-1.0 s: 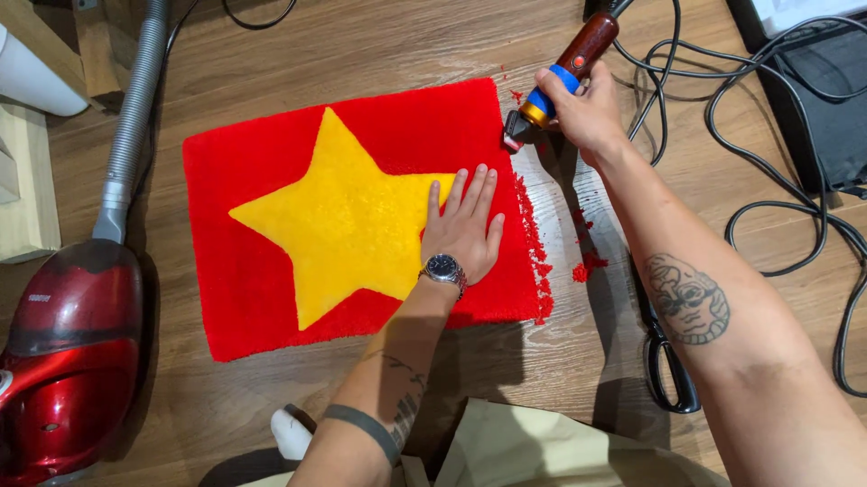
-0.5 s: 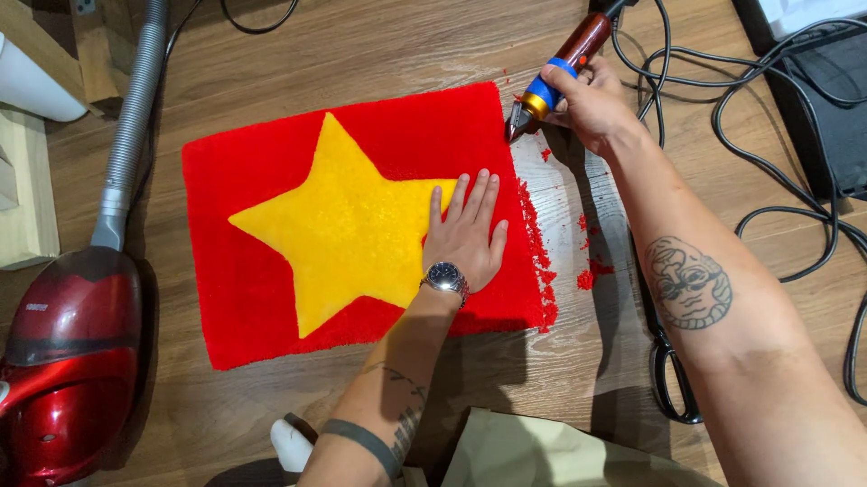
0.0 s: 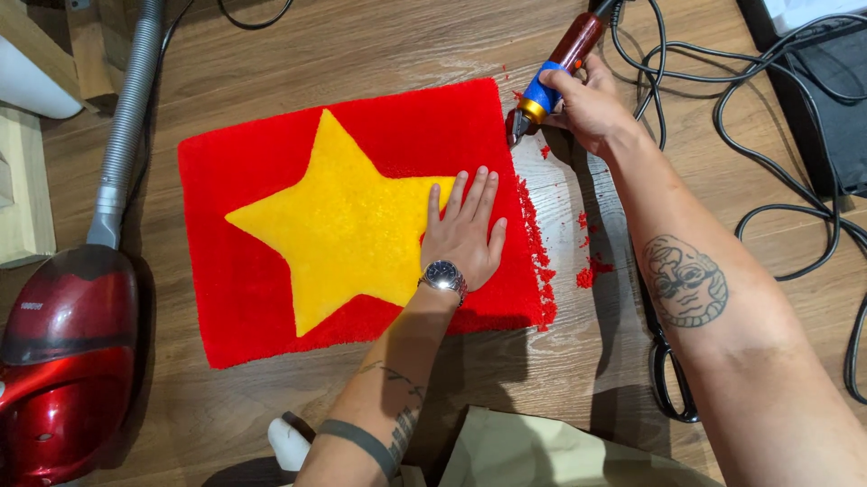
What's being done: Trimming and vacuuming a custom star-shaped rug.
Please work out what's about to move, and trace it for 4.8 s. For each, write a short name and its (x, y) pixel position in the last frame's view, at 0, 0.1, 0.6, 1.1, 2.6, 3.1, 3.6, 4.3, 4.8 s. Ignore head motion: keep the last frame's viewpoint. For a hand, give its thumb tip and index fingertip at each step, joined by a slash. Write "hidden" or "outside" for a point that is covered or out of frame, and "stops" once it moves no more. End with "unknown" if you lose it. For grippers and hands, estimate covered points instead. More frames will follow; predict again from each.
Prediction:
red electric carving shears with blue tape: (554, 76) (554, 77) (556, 92) (556, 96) (563, 144) (565, 143) (563, 158) (567, 166) (571, 169)
right hand: (544, 77)/(561, 53) (544, 79)/(560, 54) (546, 95)/(561, 69) (547, 99)/(566, 73) (553, 146)/(568, 124) (554, 145)/(575, 124) (553, 160)/(571, 138) (555, 168)/(575, 145) (558, 172)/(580, 151)

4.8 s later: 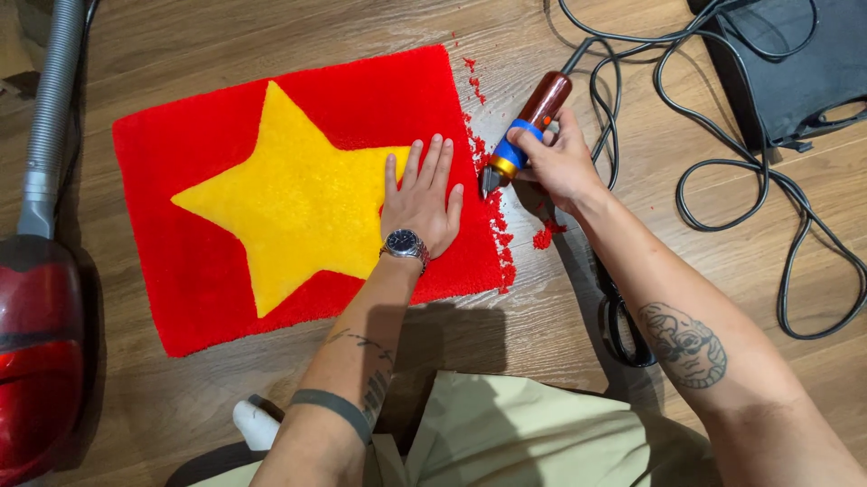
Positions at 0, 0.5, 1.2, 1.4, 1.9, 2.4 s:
red electric carving shears with blue tape: (524, 131) (523, 136) (524, 155) (528, 143) (525, 160) (525, 173)
right hand: (511, 135)/(532, 113) (510, 136)/(533, 117) (511, 154)/(531, 132) (512, 145)/(536, 126) (511, 161)/(533, 138) (511, 174)/(534, 150)

